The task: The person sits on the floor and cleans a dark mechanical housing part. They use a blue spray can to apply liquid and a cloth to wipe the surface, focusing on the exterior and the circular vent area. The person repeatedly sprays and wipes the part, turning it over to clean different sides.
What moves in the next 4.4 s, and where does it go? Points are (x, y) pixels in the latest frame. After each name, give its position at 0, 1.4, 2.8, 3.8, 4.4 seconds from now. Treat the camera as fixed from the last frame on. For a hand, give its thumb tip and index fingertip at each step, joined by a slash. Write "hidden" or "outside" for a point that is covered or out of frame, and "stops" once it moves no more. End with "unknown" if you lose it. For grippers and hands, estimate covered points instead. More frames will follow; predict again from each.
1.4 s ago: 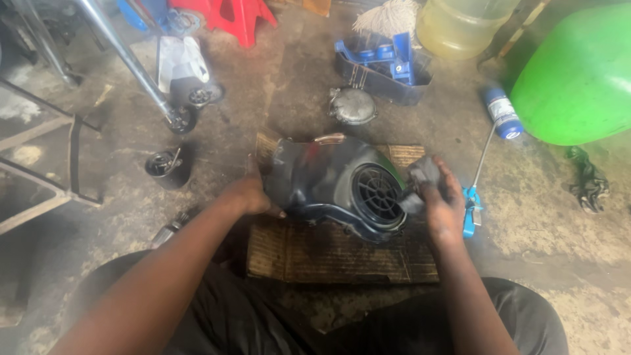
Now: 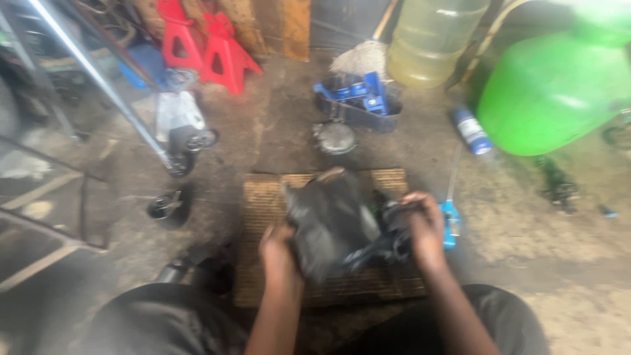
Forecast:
black fan housing with round vent: (337, 222) (344, 205) (340, 207) (348, 211) (355, 206)
dark grey cloth: (396, 229) (338, 237) (365, 249) (381, 233) (380, 200)
left hand: (289, 231)/(282, 227) (312, 210)/(320, 219) (313, 201)/(324, 220) (327, 205)/(339, 214) (353, 219)/(358, 231)
right hand: (408, 212)/(405, 204) (337, 245)/(334, 239) (372, 215)/(361, 198) (378, 205)/(382, 194) (381, 178)/(384, 173)

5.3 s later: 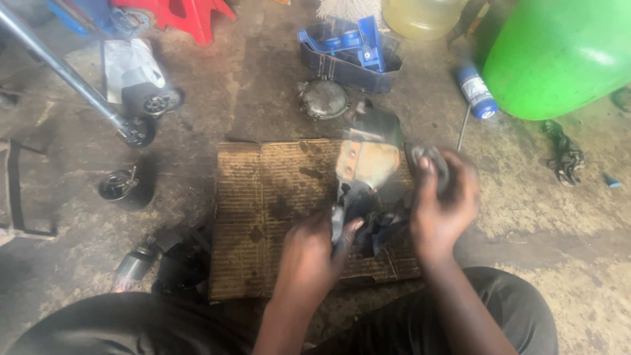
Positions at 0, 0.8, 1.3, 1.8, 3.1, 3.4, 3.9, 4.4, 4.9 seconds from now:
black fan housing with round vent: (367, 176) (365, 170) (361, 173) (366, 173) (362, 175) (359, 172) (355, 176) (372, 173) (381, 176)
dark grey cloth: (414, 192) (372, 206) (392, 200) (395, 216) (398, 199) (373, 203) (379, 201) (402, 197) (420, 193)
left hand: (358, 223)/(344, 219) (356, 225)/(347, 225) (359, 225)/(346, 221) (354, 226)/(344, 225) (351, 226)/(339, 228) (347, 224)/(338, 223) (354, 227)/(345, 230) (371, 240)/(366, 221) (372, 229)/(368, 223)
right hand: (418, 167)/(430, 157) (387, 186)/(385, 180) (392, 169)/(390, 159) (410, 170)/(410, 166) (416, 158)/(427, 156) (378, 195)/(369, 179) (380, 182)/(380, 170) (407, 159)/(410, 154) (435, 154)/(441, 145)

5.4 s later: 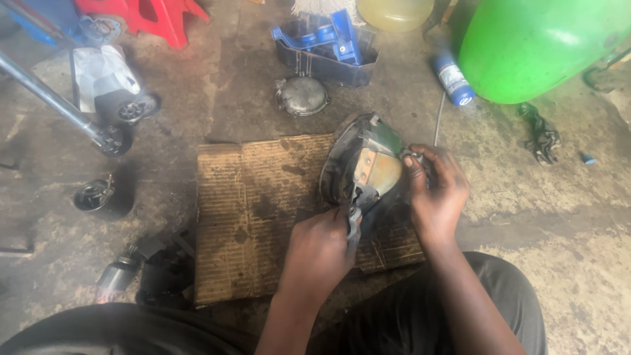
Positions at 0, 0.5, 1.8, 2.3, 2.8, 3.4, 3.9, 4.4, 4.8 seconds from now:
black fan housing with round vent: (363, 170) (356, 168) (307, 166) (320, 181) (308, 166) (297, 164) (273, 149) (308, 168) (303, 162)
dark grey cloth: (406, 179) (374, 190) (302, 238) (320, 263) (316, 246) (303, 226) (278, 225) (386, 191) (382, 185)
left hand: (357, 221)/(350, 220) (360, 227)/(354, 227) (269, 170)/(286, 203) (263, 173)/(290, 198) (261, 174)/(284, 205) (250, 176)/(275, 207) (216, 178)/(247, 205) (203, 173)/(235, 163) (202, 144)/(231, 164)
right hand: (409, 158)/(414, 147) (377, 184)/(377, 169) (325, 237)/(303, 226) (330, 245)/(308, 236) (311, 238)/(304, 220) (306, 223)/(297, 212) (285, 243)/(274, 238) (398, 171)/(402, 159) (389, 167)/(393, 157)

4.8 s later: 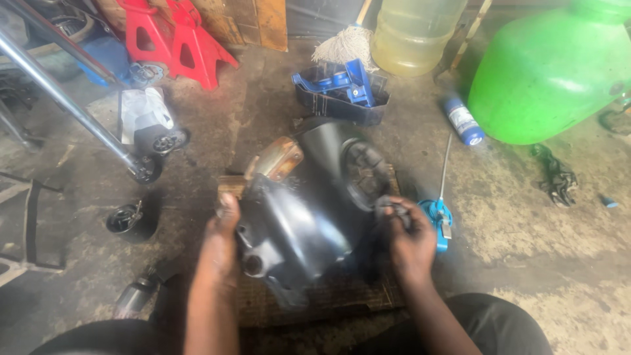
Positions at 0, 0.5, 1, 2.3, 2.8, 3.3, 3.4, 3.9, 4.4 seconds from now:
black fan housing with round vent: (311, 207) (248, 267) (274, 267) (346, 306) (274, 247) (264, 183) (284, 185) (321, 209) (278, 223)
dark grey cloth: (386, 229) (397, 235) (373, 230) (397, 257) (441, 239) (415, 252) (419, 250) (361, 325) (401, 265)
left hand: (221, 193)/(247, 210) (178, 193)/(175, 195) (245, 199)/(233, 220) (348, 306)/(318, 299) (233, 194)/(214, 234) (110, 171)/(162, 166) (123, 171)/(159, 176) (185, 164)/(203, 172) (298, 284)/(302, 277)
right hand: (392, 211)/(396, 202) (401, 215)/(403, 209) (365, 222)/(365, 214) (405, 242)/(378, 229) (449, 206)/(445, 195) (422, 227)/(416, 216) (422, 225)/(420, 211) (416, 221)/(403, 215) (427, 219)/(430, 209)

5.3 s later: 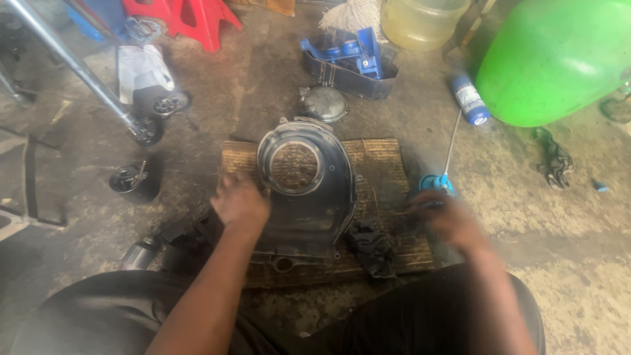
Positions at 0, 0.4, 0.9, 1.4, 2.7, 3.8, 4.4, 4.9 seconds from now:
black fan housing with round vent: (306, 197) (303, 193) (294, 170) (267, 150) (264, 158) (266, 157) (273, 122) (243, 60)
blue oil can with long spout: (436, 190) (434, 197) (434, 202) (355, 237) (346, 232) (399, 186) stops
left hand: (267, 189)/(235, 168) (271, 190)/(263, 202) (265, 176)/(256, 181) (247, 163)/(235, 164) (244, 172)/(239, 173) (247, 174)/(241, 176) (250, 179)/(220, 151) (253, 142)/(244, 126)
right hand: (417, 215)/(415, 202) (440, 189)/(434, 209) (462, 183)/(445, 196) (393, 209)/(378, 218) (372, 201)/(368, 220) (411, 186)/(403, 189) (370, 238)/(380, 216) (368, 236)/(374, 210)

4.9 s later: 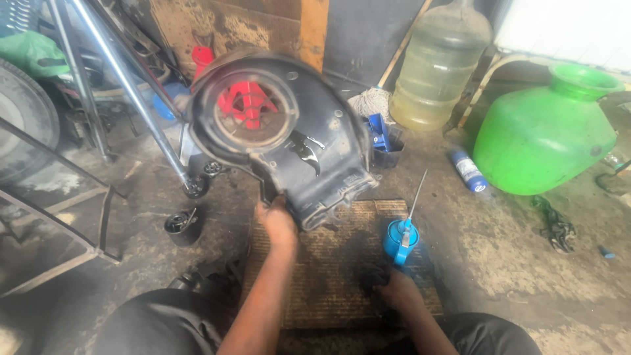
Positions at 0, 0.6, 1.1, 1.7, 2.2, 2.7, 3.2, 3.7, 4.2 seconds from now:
black fan housing with round vent: (281, 138) (213, 143) (264, 110) (350, 188) (366, 185) (361, 136) (286, 130) (302, 151) (309, 141)
dark grey cloth: (379, 288) (369, 280) (367, 280) (380, 285) (377, 285) (372, 283) (368, 285) (368, 285) (356, 267)
left hand: (282, 195)/(276, 183) (255, 194)/(246, 185) (236, 182)/(205, 149) (290, 202)/(299, 158) (286, 198)/(290, 153) (278, 183)/(256, 149) (282, 190)/(279, 184) (280, 197)/(280, 197) (280, 186)/(273, 174)
right hand: (376, 289)/(381, 265) (376, 286)/(382, 265) (374, 286)/(380, 267) (372, 284)/(380, 276) (372, 284)/(383, 279) (372, 284)/(381, 276) (369, 284)/(380, 279) (371, 287)/(379, 281) (373, 256)/(375, 258)

